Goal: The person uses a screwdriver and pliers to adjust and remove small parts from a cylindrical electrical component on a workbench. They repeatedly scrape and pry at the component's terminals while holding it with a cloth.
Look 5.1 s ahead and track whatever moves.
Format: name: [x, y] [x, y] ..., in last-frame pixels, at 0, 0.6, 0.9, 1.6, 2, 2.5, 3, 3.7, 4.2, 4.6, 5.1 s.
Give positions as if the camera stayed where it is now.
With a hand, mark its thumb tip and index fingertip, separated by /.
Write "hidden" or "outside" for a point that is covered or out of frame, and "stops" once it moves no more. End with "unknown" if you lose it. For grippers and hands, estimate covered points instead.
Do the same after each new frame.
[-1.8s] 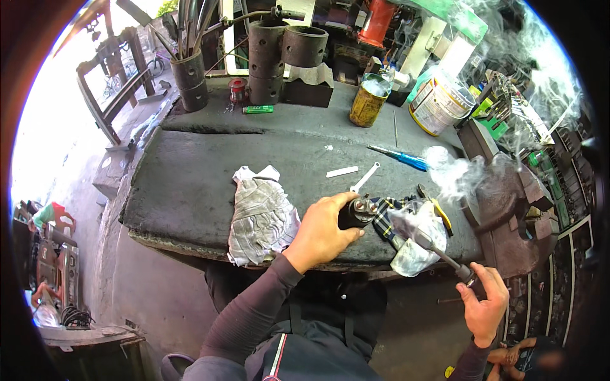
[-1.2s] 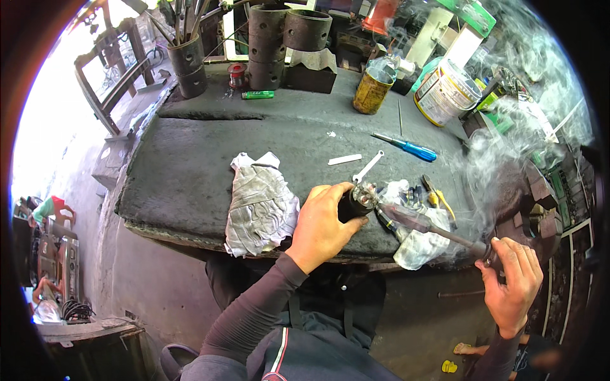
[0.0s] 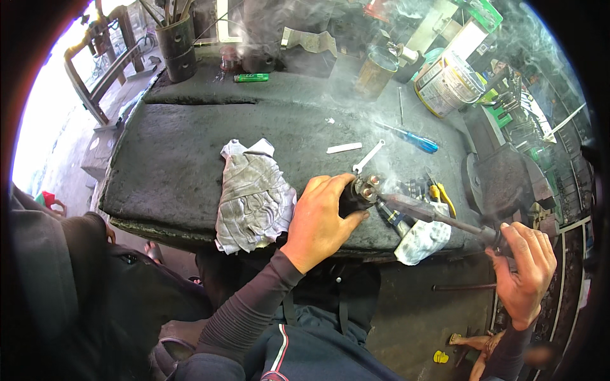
black cylindrical solenoid with terminals: [359, 194] [361, 193] [359, 192] [367, 187] [360, 189] [362, 187] [362, 187] [359, 186] [352, 182] [354, 176] [277, 30]
large soldering iron with black handle: [446, 220] [449, 220] [450, 221] [452, 216] [448, 214] [448, 213] [449, 214] [448, 214] [445, 215] [447, 210] [419, 89]
left hand: [361, 216]/[349, 178] [362, 216]/[351, 176] [362, 214]/[351, 175] [369, 210]/[355, 171] [365, 210]/[352, 170] [364, 209]/[352, 169] [364, 209]/[351, 169] [363, 209]/[349, 167] [358, 205]/[343, 163] [362, 197]/[347, 157] [277, 62]/[261, 17]
right hand: [498, 253]/[509, 225] [503, 251]/[509, 223] [501, 251]/[507, 224] [496, 245]/[504, 223] [496, 243]/[503, 221] [495, 242]/[502, 220] [497, 240]/[503, 220] [491, 243]/[499, 222] [485, 243]/[493, 223] [480, 237]/[491, 219] [468, 145]/[487, 121]

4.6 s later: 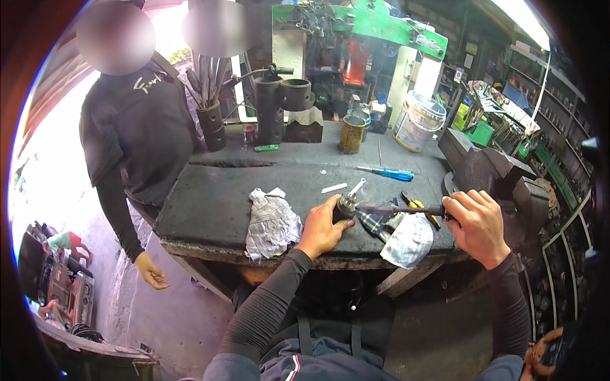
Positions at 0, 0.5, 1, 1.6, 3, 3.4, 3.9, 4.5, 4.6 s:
black cylindrical solenoid with terminals: [344, 209] [273, 116] [231, 161] [273, 180] [302, 212] [301, 212] [299, 215] stops
large soldering iron with black handle: [410, 210] [355, 132] [357, 181] [388, 200] [366, 248] [365, 246] [366, 243] [365, 236] [364, 235]
left hand: [352, 222]/[337, 196] [276, 135]/[264, 110] [225, 178]/[228, 152] [282, 201]/[273, 167] [305, 230]/[306, 196] [301, 230]/[306, 197] [297, 233]/[304, 201] stops
right hand: [449, 224]/[447, 203] [401, 154]/[403, 132] [382, 199]/[387, 185] [406, 228]/[416, 218] [390, 274]/[394, 267] [390, 271]/[395, 262] [393, 266]/[398, 251] [398, 255]/[403, 235] [397, 256]/[401, 238]

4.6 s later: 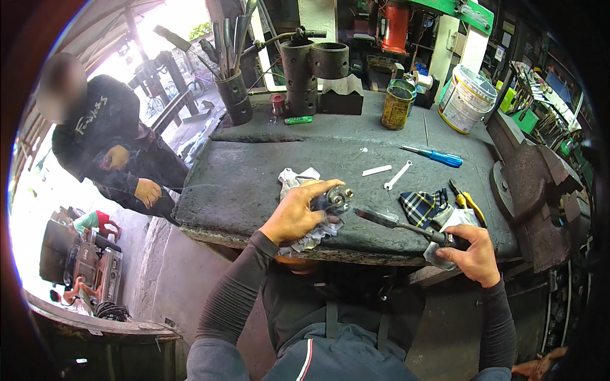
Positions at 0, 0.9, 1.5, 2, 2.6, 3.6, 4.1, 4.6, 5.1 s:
black cylindrical solenoid with terminals: [334, 199] [335, 201] [334, 194] [374, 124] [335, 142] [331, 197] [325, 197] [366, 195] [372, 210]
large soldering iron with black handle: [408, 227] [415, 217] [435, 214] [454, 171] [444, 170] [447, 167] [454, 172] [448, 169] [450, 170]
left hand: [332, 221]/[341, 186] [333, 222]/[345, 186] [332, 214]/[340, 179] [357, 154]/[363, 106] [333, 168]/[325, 133] [347, 227]/[327, 181] [341, 214]/[318, 185] [369, 228]/[362, 180] [371, 243]/[366, 194]
right hand: [440, 255]/[447, 235] [449, 239]/[455, 216] [462, 245]/[473, 224] [449, 219]/[452, 211] [439, 213]/[442, 206] [446, 212]/[456, 197] [449, 212]/[455, 196] [443, 211]/[453, 198] [445, 215]/[454, 201]

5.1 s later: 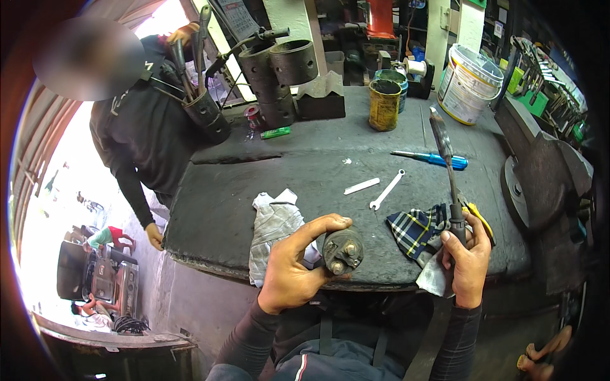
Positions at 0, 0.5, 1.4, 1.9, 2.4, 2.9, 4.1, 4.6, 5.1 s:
black cylindrical solenoid with terminals: [340, 251] [345, 255] [350, 240] [340, 235] [340, 235] [347, 235] [341, 232] stops
large soldering iron with black handle: [451, 176] [451, 176] [450, 177] [449, 178] [456, 174] [463, 251] [430, 238] [431, 234] [434, 226]
left hand: [351, 277]/[341, 224] [352, 287]/[344, 229] [347, 267]/[342, 212] [348, 259]/[328, 194] [352, 253]/[327, 195] [359, 256]/[360, 212] [361, 253]/[359, 207] [364, 249]/[364, 207] [367, 250]/[365, 210]
right hand: [444, 233]/[457, 213] [444, 232]/[456, 213] [444, 233]/[457, 213] [443, 232]/[456, 212] [461, 233]/[467, 217] [519, 268]/[520, 237] [518, 247]/[503, 210] [520, 234]/[499, 200] [533, 208]/[508, 165]

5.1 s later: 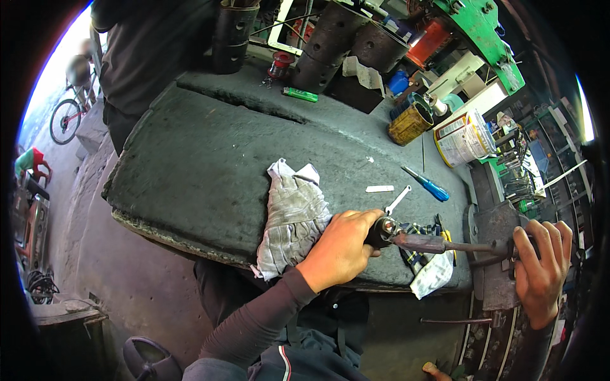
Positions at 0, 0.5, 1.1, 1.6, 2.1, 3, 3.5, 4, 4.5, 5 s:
black cylindrical solenoid with terminals: [381, 231] [382, 233] [383, 232] [385, 235] [388, 235] [384, 234] [397, 218] [407, 197] [408, 185] [412, 144]
large soldering iron with black handle: [457, 247] [458, 252] [457, 257] [453, 263] [452, 265] [449, 264] [461, 256] [438, 233] [436, 222] [458, 223]
left hand: [375, 251]/[381, 213] [368, 251]/[380, 214] [363, 252]/[382, 215] [361, 252]/[382, 217] [363, 253]/[381, 217] [362, 253]/[376, 213] [363, 230]/[386, 193] [370, 212]/[391, 172] [374, 199]/[396, 159] [377, 134]/[403, 124]
right hand: [523, 254]/[525, 229] [519, 264]/[522, 238] [520, 267]/[524, 244] [513, 273]/[518, 252] [510, 276]/[514, 260] [498, 277]/[505, 265] [503, 270]/[511, 262] [471, 258]/[482, 245] [464, 252]/[478, 236] [472, 249]/[483, 235]

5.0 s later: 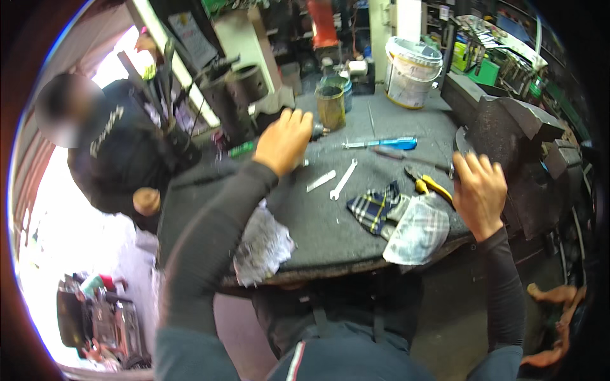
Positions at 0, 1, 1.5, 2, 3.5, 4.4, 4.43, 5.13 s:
black cylindrical solenoid with terminals: [314, 130] [301, 215] [310, 223] [318, 221] [315, 231] [321, 236] [320, 236] [324, 232]
large soldering iron with black handle: [422, 161] [402, 229] [414, 226] [301, 85] [224, 91] stops
yellow-handled pliers: [428, 185] [428, 185] [428, 185] hidden [423, 184] [479, 135] [478, 136] [431, 247]
left hand: [294, 141]/[307, 118] [301, 238]/[298, 194] [322, 244]/[312, 205] [333, 236]/[309, 210] [324, 244]/[309, 214] stops
right hand: [460, 178]/[458, 156] [469, 234]/[465, 206] [470, 235]/[469, 207] [307, 109]/[306, 123] [441, 197]/[444, 191] [493, 147]/[486, 151] [493, 151]/[485, 155] [408, 271]/[415, 257]

